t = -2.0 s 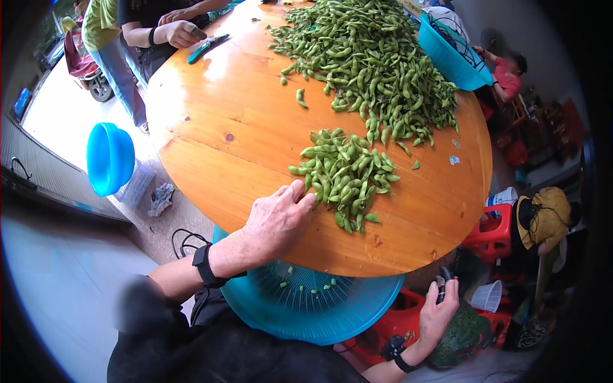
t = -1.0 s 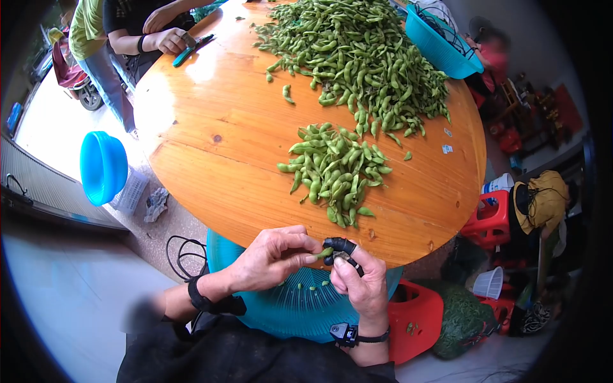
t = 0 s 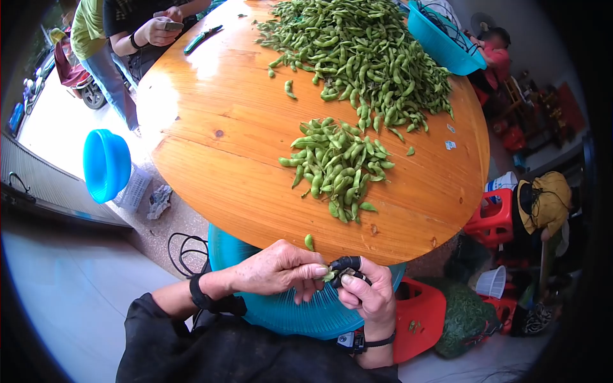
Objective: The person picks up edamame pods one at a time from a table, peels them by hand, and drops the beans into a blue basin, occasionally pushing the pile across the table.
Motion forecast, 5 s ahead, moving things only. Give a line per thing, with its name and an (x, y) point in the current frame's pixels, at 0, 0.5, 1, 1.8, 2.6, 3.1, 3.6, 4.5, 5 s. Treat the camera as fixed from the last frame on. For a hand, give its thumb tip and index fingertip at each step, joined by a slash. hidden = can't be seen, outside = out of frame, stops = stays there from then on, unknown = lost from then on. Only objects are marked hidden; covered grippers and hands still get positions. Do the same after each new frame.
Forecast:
green edamame pod: (329, 276) (325, 268) (321, 261) (395, 281) hidden hidden hidden hidden hidden
short green edamame pod: (309, 242) (309, 242) (309, 242) (309, 242) hidden hidden (326, 252) (325, 259) (419, 269)
left hand: (326, 267)/(320, 282) (319, 263)/(323, 279) (322, 266)/(335, 269) (342, 290)/(350, 250) (299, 240)/(309, 231) (297, 239)/(302, 229) (320, 258)/(313, 257) (313, 262)/(324, 238) (311, 291)/(324, 284)
right hand: (348, 276)/(335, 265) (341, 279)/(333, 268) (330, 281)/(336, 276) (413, 287)/(409, 277) (397, 276)/(395, 261) (345, 269)/(339, 253) (334, 265)/(325, 247) (326, 266)/(319, 260) (423, 280)/(418, 272)

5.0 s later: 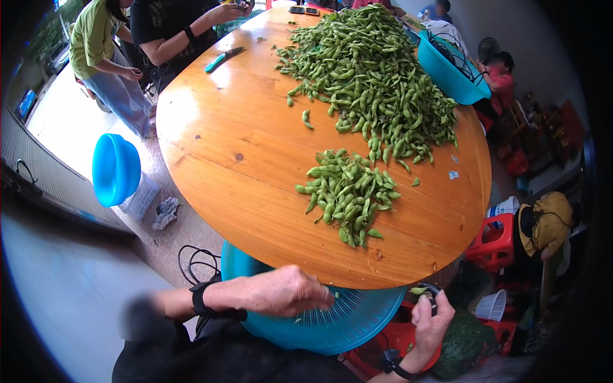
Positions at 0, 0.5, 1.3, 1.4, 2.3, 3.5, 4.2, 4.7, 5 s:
green edamame pod: hidden hidden hidden hidden hidden hidden hidden (353, 306) (347, 282)
left hand: (320, 308)/(332, 302) (310, 230)/(319, 220) (330, 266)/(331, 267) (332, 261)/(335, 261) (296, 258)/(306, 250) (316, 291)/(317, 287) (350, 364)/(356, 357) (357, 315)/(365, 314) (349, 290)/(363, 284)
right hand: (423, 301)/(418, 293) (407, 299)/(406, 286) (341, 278)/(332, 263) (343, 273)/(336, 258) (369, 301)/(362, 290) (366, 305)/(361, 299) (433, 327)/(431, 317) (395, 311)/(391, 300) (368, 296)/(366, 280)

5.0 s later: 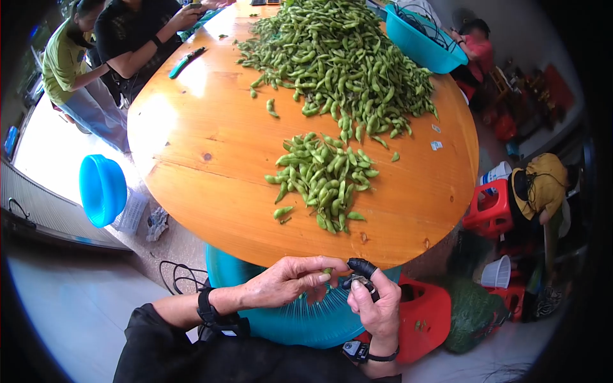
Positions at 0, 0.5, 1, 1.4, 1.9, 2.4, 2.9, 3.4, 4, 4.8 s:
green edamame pod: (328, 272) (322, 264) (321, 268) (313, 259) (317, 260) (341, 266) hidden hidden hidden hidden
green edamame pod: (283, 212) (283, 212) (283, 212) (283, 212) (283, 212) (283, 212) (284, 211) (290, 210) (319, 244) (318, 265)
left hand: (330, 280)/(347, 272) (316, 270)/(311, 271) (314, 270)/(312, 268) (318, 261)/(310, 267) (306, 252)/(322, 259) (308, 279)/(325, 277) (269, 218)/(276, 206) (279, 219)/(275, 208) (307, 251)/(308, 257) (315, 273)/(309, 269)
right hand: (354, 284)/(350, 267) (330, 273)/(324, 258) (329, 273)/(322, 261) (324, 267)/(320, 257) (327, 268)/(326, 257) (357, 273)/(353, 259) (427, 272)/(423, 269) (324, 254)/(318, 235) (327, 250)/(320, 247) (326, 270)/(314, 263)

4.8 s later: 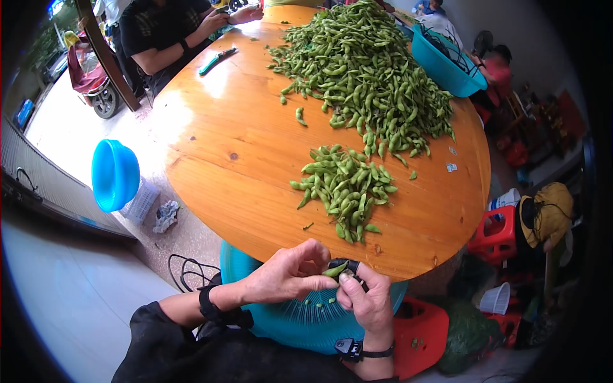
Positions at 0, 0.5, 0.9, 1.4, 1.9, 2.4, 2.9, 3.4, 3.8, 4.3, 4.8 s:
green edamame pod: (335, 271) (330, 271) (356, 276) hidden hidden hidden hidden hidden hidden hidden hidden
green edamame pod: hidden hidden hidden hidden hidden (314, 220) (328, 266) (333, 280) (323, 278) (325, 285) (320, 309)
left hand: (333, 278)/(326, 274) (321, 282)/(330, 264) (328, 296)/(345, 277) (318, 287)/(314, 231) (268, 196)/(274, 185) (305, 232)/(302, 225) (320, 275)/(312, 273) (323, 286)/(329, 273) (322, 289)/(331, 273) (322, 291)/(325, 284) (318, 303)/(317, 316)
right hand: (342, 277)/(331, 269) (332, 282)/(333, 277) (364, 284)/(360, 281) (436, 299)/(435, 298) (430, 285)/(428, 278) (355, 287)/(349, 271) (331, 279)/(319, 272) (338, 288)/(327, 287) (328, 292)/(327, 289) (324, 287)/(333, 275) (330, 297)/(323, 288)

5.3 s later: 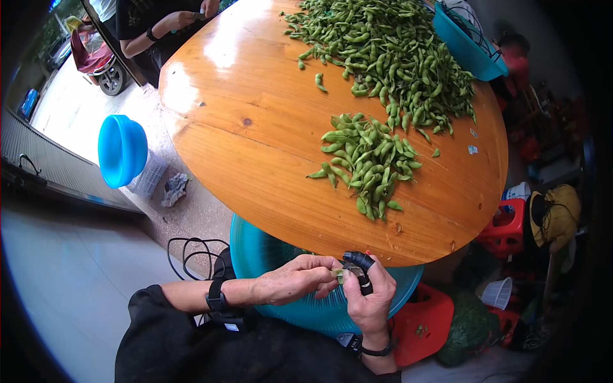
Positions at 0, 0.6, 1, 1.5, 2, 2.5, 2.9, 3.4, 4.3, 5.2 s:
green edamame pod: (340, 276) (451, 279) hidden hidden hidden hidden hidden hidden hidden hidden
green edamame pod: (317, 174) (317, 174) (329, 207) (345, 251) (343, 277) (345, 266) (344, 277) (337, 274) hidden hidden
green edamame pod: hidden hidden (328, 187) (328, 187) (328, 187) (328, 187) (328, 187) (328, 187) hidden (343, 262)
left hand: (332, 274)/(344, 278) (333, 239)/(340, 231) (305, 174)/(307, 165) (337, 256)/(339, 254) (337, 274)/(340, 277) (339, 265)/(340, 269) (338, 273)/(340, 278) (334, 281)/(341, 267) (323, 194)/(329, 185) (335, 257)/(338, 263)
right hand: (348, 272)/(350, 258) (469, 282)/(465, 283) (430, 271)/(431, 255) (353, 266)/(349, 246) (357, 279)/(346, 266) (355, 279)/(347, 267) (350, 286)/(345, 272) (349, 283)/(351, 277) (418, 272)/(412, 262) (354, 267)/(345, 257)

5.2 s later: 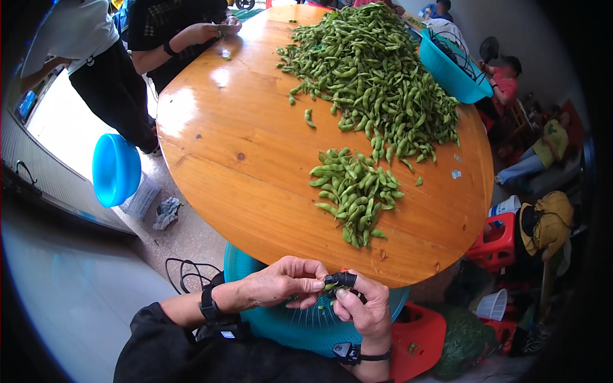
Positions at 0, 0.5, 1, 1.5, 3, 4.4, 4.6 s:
green edamame pod: (327, 208) (327, 208) (327, 208) (327, 208) (327, 208) (343, 269) (345, 274)
left hand: (323, 282)/(326, 287) (324, 285)/(326, 287) (326, 287)/(329, 279) (332, 290)/(345, 287) (318, 300)/(337, 285) (334, 277)/(331, 272) (334, 280)/(333, 274)
right hand: (340, 290)/(332, 282) (339, 290)/(334, 285) (340, 293)/(337, 290) (352, 297)/(353, 287) (336, 303)/(339, 301) (347, 283)/(335, 267) (346, 283)/(337, 271)

